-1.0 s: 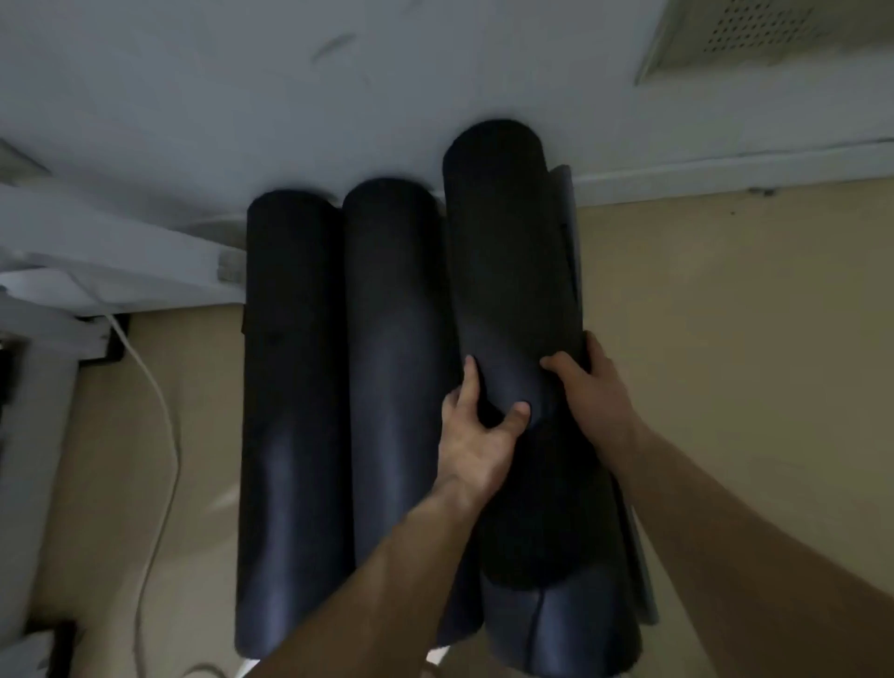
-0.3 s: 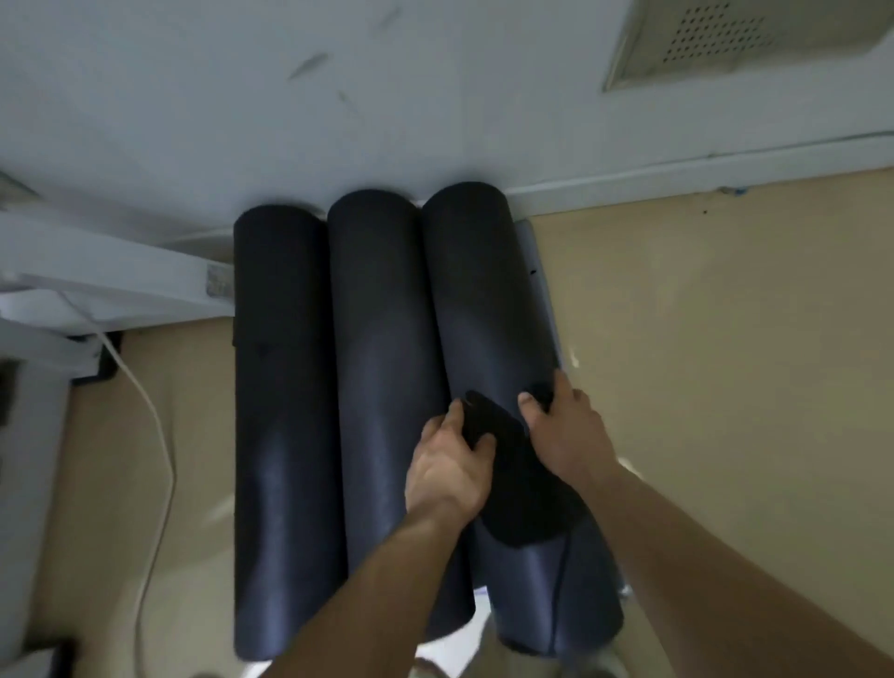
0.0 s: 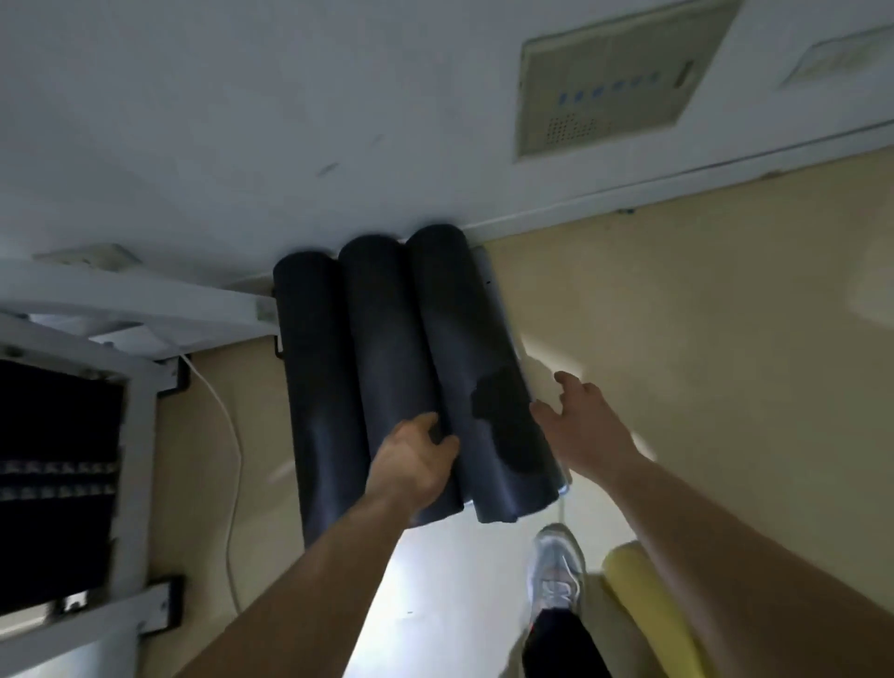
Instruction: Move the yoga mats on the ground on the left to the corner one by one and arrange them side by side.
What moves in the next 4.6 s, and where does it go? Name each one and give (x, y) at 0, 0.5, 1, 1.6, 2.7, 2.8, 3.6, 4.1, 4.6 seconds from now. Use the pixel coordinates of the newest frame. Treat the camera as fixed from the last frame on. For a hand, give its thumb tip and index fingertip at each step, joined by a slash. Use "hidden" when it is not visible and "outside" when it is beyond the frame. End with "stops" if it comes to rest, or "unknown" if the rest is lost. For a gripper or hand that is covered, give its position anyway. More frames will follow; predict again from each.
left hand: (454, 435)/(436, 414) outside unknown
right hand: (535, 400)/(556, 378) outside unknown

